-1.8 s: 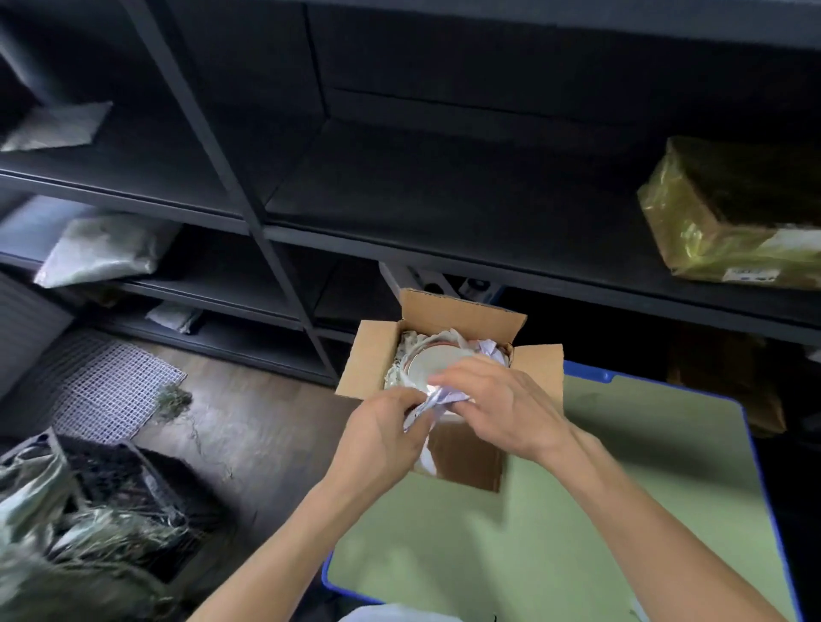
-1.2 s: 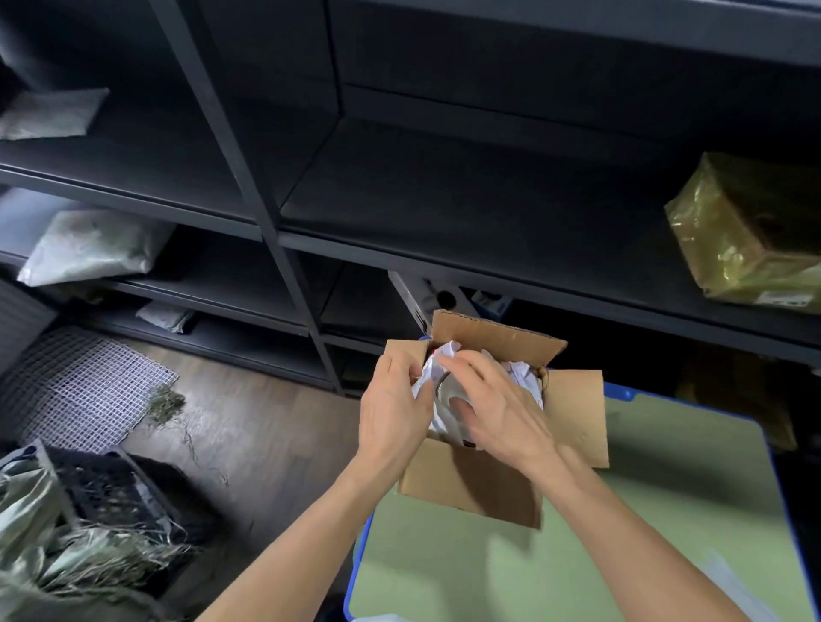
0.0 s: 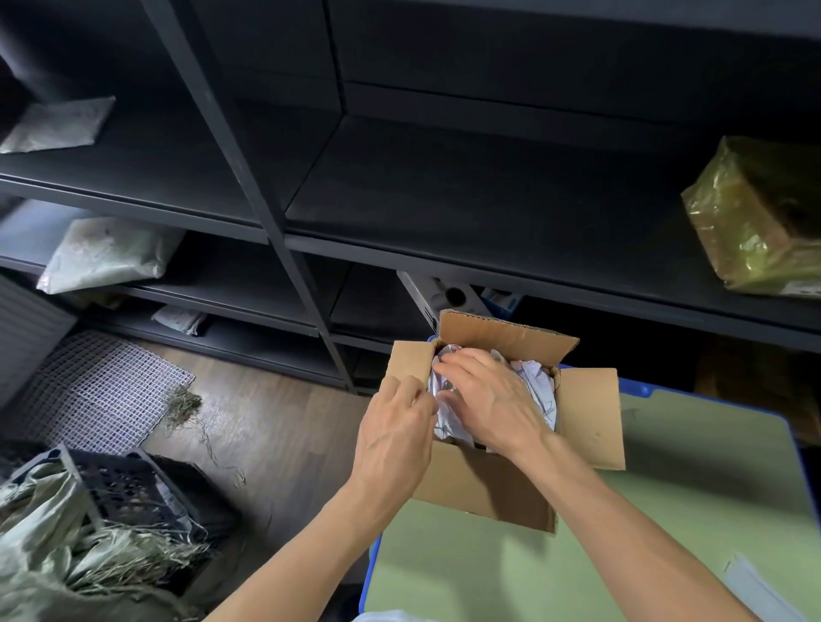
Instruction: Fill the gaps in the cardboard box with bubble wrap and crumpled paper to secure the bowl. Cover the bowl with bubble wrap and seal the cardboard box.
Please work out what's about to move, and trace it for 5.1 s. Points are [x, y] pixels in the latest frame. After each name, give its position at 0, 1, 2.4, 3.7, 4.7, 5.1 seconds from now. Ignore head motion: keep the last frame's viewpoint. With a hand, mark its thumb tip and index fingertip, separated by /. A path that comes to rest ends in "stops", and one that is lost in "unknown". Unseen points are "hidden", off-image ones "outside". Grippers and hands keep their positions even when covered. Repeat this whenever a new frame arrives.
bubble wrap sheet: [763, 595] [763, 595] [763, 595] outside [670, 597] [593, 550]
left hand: [418, 415]/[426, 422] [457, 419]/[444, 426] [625, 511]/[606, 522] [686, 610]/[688, 591] [639, 535]/[651, 493] [540, 471]/[553, 478]
right hand: [447, 393]/[441, 367] [458, 391]/[449, 376] [661, 502]/[658, 509] outside [672, 523]/[674, 528] [619, 487]/[623, 485]

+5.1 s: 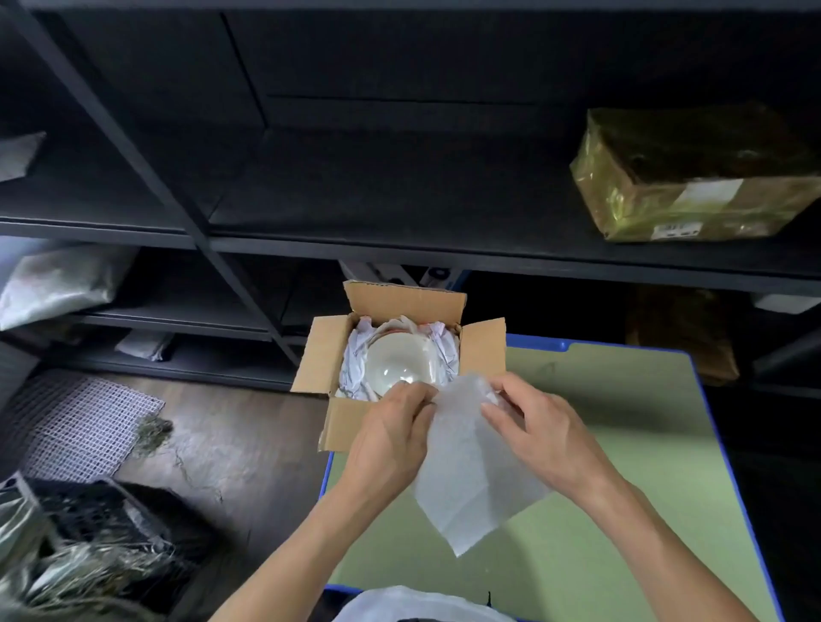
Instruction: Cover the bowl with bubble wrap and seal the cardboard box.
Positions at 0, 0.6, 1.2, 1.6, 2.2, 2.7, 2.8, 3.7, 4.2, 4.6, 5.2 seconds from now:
bubble wrap sheet: [471, 464] [307, 449] [260, 468] [270, 456] [262, 453] [301, 393] [305, 391] [374, 361] [377, 353] stops
left hand: [426, 405]/[437, 409] [327, 379]/[343, 375] [337, 406]/[338, 394] [339, 399]/[333, 396] [336, 395]/[335, 395] [325, 333]/[322, 348] [324, 329]/[324, 345] [352, 348]/[361, 336] [348, 346]/[363, 331] [385, 353]/[380, 322] [388, 375]/[377, 327]
right hand: [487, 405]/[492, 404] [389, 378]/[387, 343] [378, 384]/[376, 324] [379, 383]/[374, 327] [375, 386]/[378, 332] [380, 357]/[387, 366] [374, 375]/[379, 368] [452, 349]/[444, 346] [444, 353]/[444, 331] [425, 346]/[424, 328] [439, 369]/[435, 331]

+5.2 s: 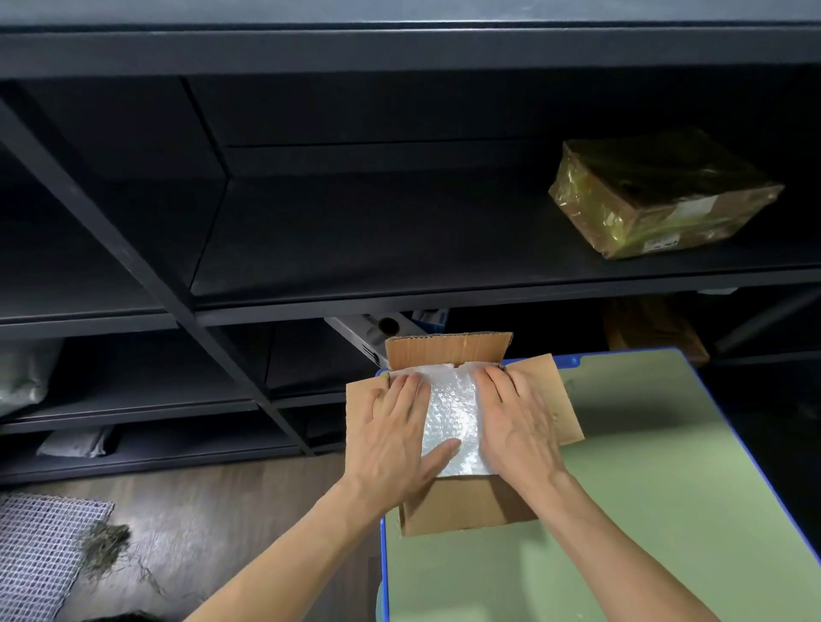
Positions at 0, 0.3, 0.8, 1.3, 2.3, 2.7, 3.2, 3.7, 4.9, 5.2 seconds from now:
left hand: [457, 436]/[422, 383] [459, 440]/[424, 384] [453, 432]/[422, 387] [422, 454]/[422, 379] [423, 459]/[420, 387] [430, 460]/[424, 382] [433, 460]/[425, 381] [422, 460]/[423, 383] [407, 441]/[424, 380] [406, 440]/[424, 379]
right hand: [500, 417]/[483, 377] [485, 410]/[479, 375] [492, 401]/[488, 382] [486, 403]/[483, 378] [495, 453]/[489, 395] [491, 449]/[483, 389] [494, 453]/[478, 381] [511, 436]/[481, 377] [460, 397]/[477, 377] [470, 430]/[479, 373]

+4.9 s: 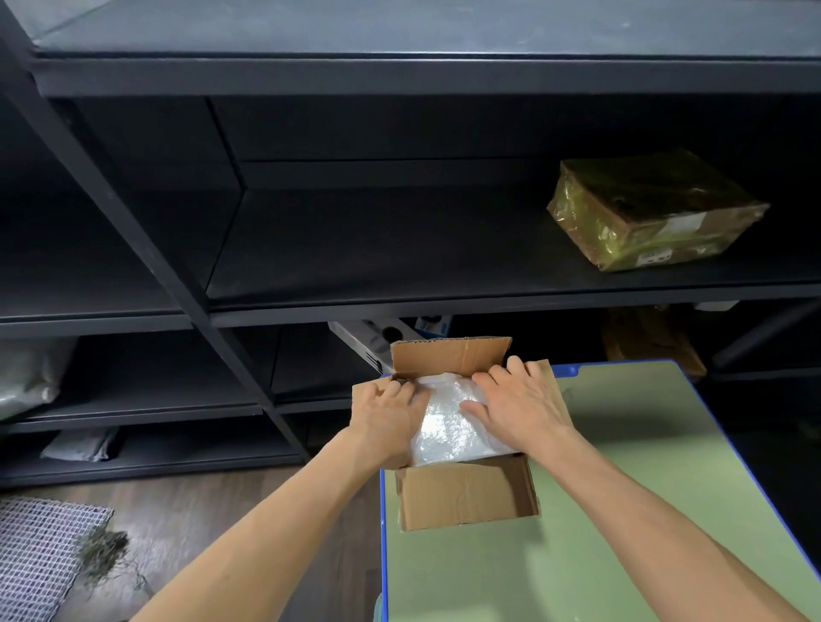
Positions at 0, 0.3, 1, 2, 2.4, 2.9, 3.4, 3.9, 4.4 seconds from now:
left hand: [408, 439]/[425, 382] [407, 439]/[425, 381] [407, 431]/[420, 379] [413, 448]/[420, 387] [398, 433]/[395, 390] [455, 447]/[454, 430] [520, 467]/[501, 455] [488, 437]/[485, 444] [446, 453]/[423, 405]
right hand: [460, 398]/[477, 379] [469, 429]/[479, 376] [489, 447]/[471, 369] [523, 418]/[491, 372] [525, 430]/[517, 395] [542, 415]/[527, 396] [552, 422]/[540, 394] [547, 417]/[539, 405] [482, 458]/[470, 405]

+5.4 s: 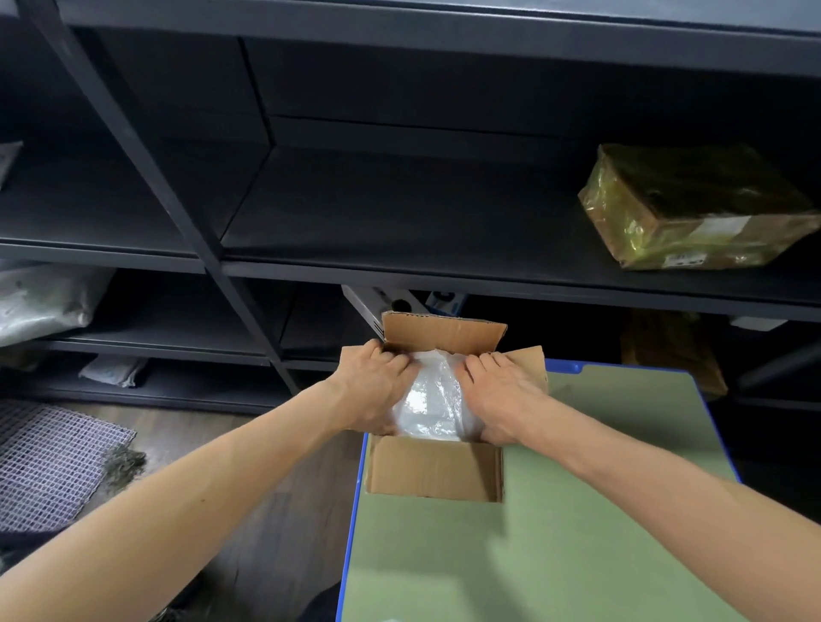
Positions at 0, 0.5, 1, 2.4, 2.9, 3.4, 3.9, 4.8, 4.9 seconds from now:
left hand: [405, 429]/[417, 360] [407, 422]/[415, 359] [391, 419]/[407, 365] [432, 414]/[434, 385] [380, 407]/[353, 363] [448, 424]/[439, 390] [460, 417]/[454, 394] [421, 497]/[429, 448] [407, 482]/[427, 453]
right hand: [482, 419]/[464, 365] [490, 417]/[463, 362] [491, 415]/[467, 360] [463, 420]/[463, 392] [465, 421]/[461, 391] [470, 429]/[470, 400] [488, 358]/[480, 325] [462, 414]/[451, 382] [459, 414]/[451, 380]

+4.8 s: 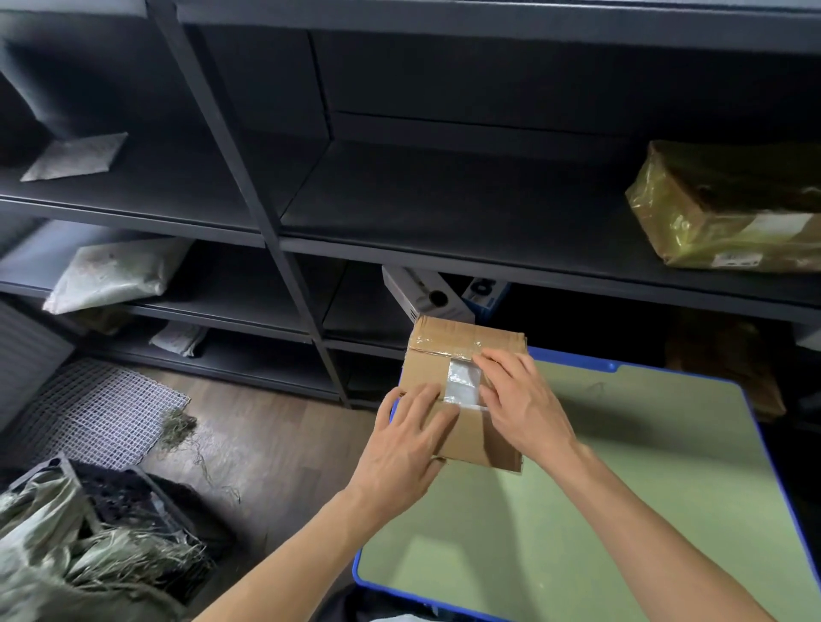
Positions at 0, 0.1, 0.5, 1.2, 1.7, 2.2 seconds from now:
small brown cardboard box: [462, 394] [463, 392] [463, 383] [462, 380] [462, 379] [454, 378]
left hand: [441, 458]/[452, 413] [429, 441]/[449, 416] [445, 371]/[446, 356] [443, 352]/[444, 340] [446, 340]/[443, 339] [436, 363]/[436, 338]
right hand: [486, 386]/[479, 356] [483, 386]/[478, 355] [490, 357]/[499, 378] [467, 405]/[490, 354] [466, 402]/[491, 360] [464, 400]/[489, 348]

